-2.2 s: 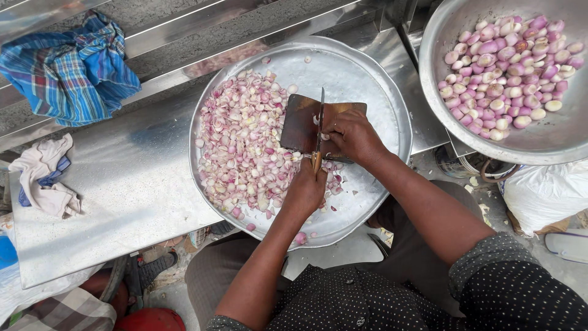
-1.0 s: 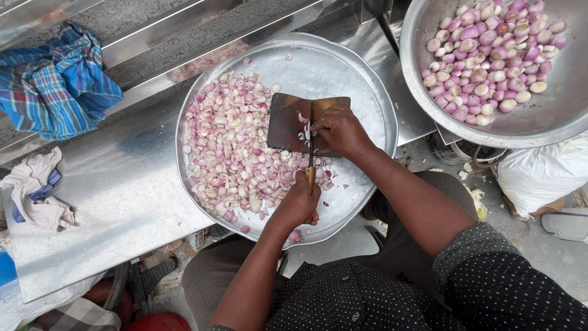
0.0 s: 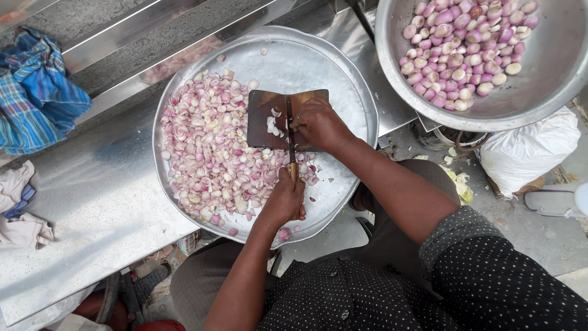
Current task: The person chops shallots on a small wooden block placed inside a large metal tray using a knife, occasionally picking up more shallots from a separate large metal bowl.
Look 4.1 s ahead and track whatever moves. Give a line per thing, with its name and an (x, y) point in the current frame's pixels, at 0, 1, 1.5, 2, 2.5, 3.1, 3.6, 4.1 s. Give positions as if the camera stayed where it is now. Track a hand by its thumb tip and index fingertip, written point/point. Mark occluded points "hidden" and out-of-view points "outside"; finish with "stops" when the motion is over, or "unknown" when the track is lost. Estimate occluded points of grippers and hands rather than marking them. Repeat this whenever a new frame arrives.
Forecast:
knife with wooden handle: (291, 142) (252, 161) (216, 186) (240, 172) (285, 134) stops
peeled shallot piece: (284, 234) (284, 234) (278, 219) (275, 208) (284, 123) (278, 120) stops
left hand: (304, 180)/(295, 179) (264, 202)/(254, 200) (233, 225)/(225, 223) (255, 212)/(247, 209) (297, 170)/(289, 173) (294, 173)/(285, 171) stops
right hand: (297, 129)/(294, 128) (299, 123)/(294, 114) (284, 222)/(282, 213) (284, 212)/(282, 205) (290, 119)/(291, 112) (291, 120)/(290, 119) (292, 121)/(290, 120) (287, 118)/(286, 118)

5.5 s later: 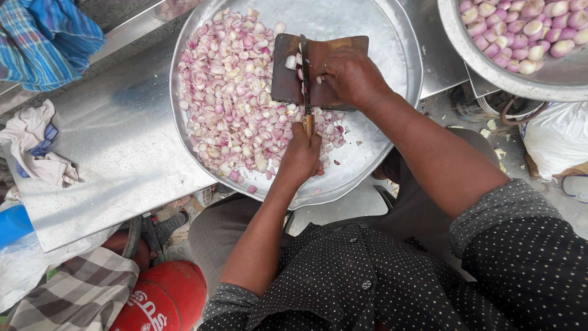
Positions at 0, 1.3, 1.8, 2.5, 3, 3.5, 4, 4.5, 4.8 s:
knife with wooden handle: (306, 88) (224, 151) (206, 151) (305, 98) (312, 93) (313, 100) (308, 95) (300, 92) (308, 94)
peeled shallot piece: hidden (290, 188) (277, 180) (312, 84) stops
left hand: (320, 135)/(311, 135) (242, 194)/(230, 187) (230, 197)/(218, 192) (312, 144)/(302, 140) (317, 148)/(303, 138) (319, 144)/(310, 140) (319, 151)/(312, 147) (305, 140)/(295, 137) (312, 142)/(305, 138)
right hand: (323, 79)/(320, 80) (297, 170)/(294, 168) (281, 185)/(273, 178) (316, 84)/(318, 79) (318, 85)/(316, 82) (323, 84)/(322, 82) (316, 84)/(317, 81) (318, 90)/(312, 87) (320, 85)/(320, 84)

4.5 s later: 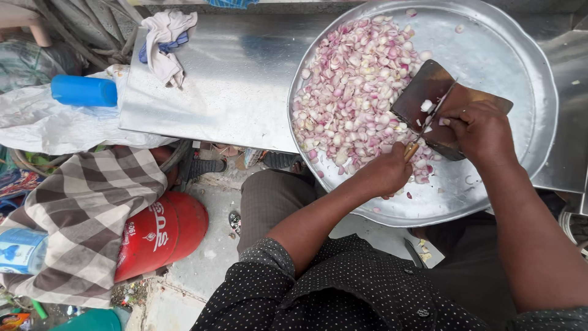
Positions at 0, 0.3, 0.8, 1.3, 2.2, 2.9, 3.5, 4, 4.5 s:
knife with wooden handle: (431, 118) (437, 123) (434, 130) (420, 124) (381, 126) (335, 126) (438, 134) (446, 123) (446, 123)
peeled shallot piece: (444, 121) (443, 120) (446, 121) (448, 119) (461, 111) hidden hidden hidden hidden
peeled shallot piece: hidden hidden hidden hidden hidden (365, 183) (457, 120) stops
left hand: (409, 162)/(398, 154) (416, 167)/(405, 160) (415, 172)/(407, 161) (409, 164)/(397, 159) (365, 168)/(353, 161) (332, 172)/(323, 164) (422, 175)/(409, 170) (428, 169)/(414, 158) (424, 173)/(411, 160)
right hand: (444, 124)/(441, 119) (449, 121)/(450, 120) (455, 124)/(451, 122) (449, 121)/(457, 116) (464, 112)/(467, 101) (369, 184)/(359, 175) (459, 122)/(464, 119) stops

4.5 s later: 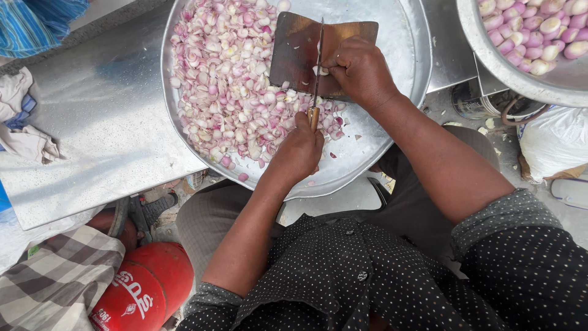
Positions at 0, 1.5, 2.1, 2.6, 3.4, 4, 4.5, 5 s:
knife with wooden handle: (317, 77) (312, 71) (322, 78) (268, 96) (243, 121) (316, 118) (259, 142) (283, 139)
peeled shallot piece: hidden hidden hidden hidden (285, 174) (337, 72) (337, 70) (337, 66)
left hand: (320, 133)/(306, 125) (317, 123)/(306, 123) (327, 130)/(314, 127) (294, 144)/(281, 144) (258, 166)/(249, 162) (317, 159)/(306, 159) (268, 178)/(259, 176) (287, 183)/(276, 183)
right hand: (328, 67)/(329, 66) (328, 74)/(326, 71) (330, 71)/(328, 71) (332, 67)/(327, 64) (295, 173)/(284, 173) (339, 79)/(338, 69) (338, 81)/(338, 72) (338, 75)/(341, 70)

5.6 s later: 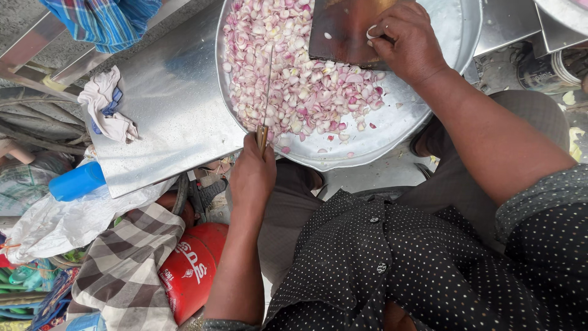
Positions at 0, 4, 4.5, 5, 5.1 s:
knife with wooden handle: (266, 101) (289, 111) (261, 102) (302, 83) (318, 82)
left hand: (269, 148)/(254, 135) (274, 148)/(263, 131) (255, 142)/(242, 126) (307, 128)/(293, 122) (320, 130)/(307, 124)

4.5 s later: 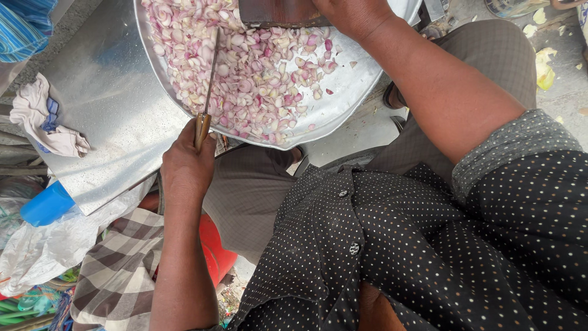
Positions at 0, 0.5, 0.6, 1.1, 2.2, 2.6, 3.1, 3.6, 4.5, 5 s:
knife with wooden handle: (210, 90) (248, 62) (266, 58) (294, 27) (306, 10) (305, 10) (307, 17) (285, 21) (305, 16) (239, 55)
peeled shallot piece: hidden outside outside outside outside outside outside (307, 4) outside outside
left hand: (211, 135)/(196, 119) (263, 112)/(248, 107) (278, 110)/(264, 106) (305, 84)/(294, 85) (320, 78)/(307, 77) (318, 75)/(306, 74) (321, 82)/(310, 79) (305, 77)/(293, 77) (324, 75)/(312, 74) (283, 97)/(273, 101)

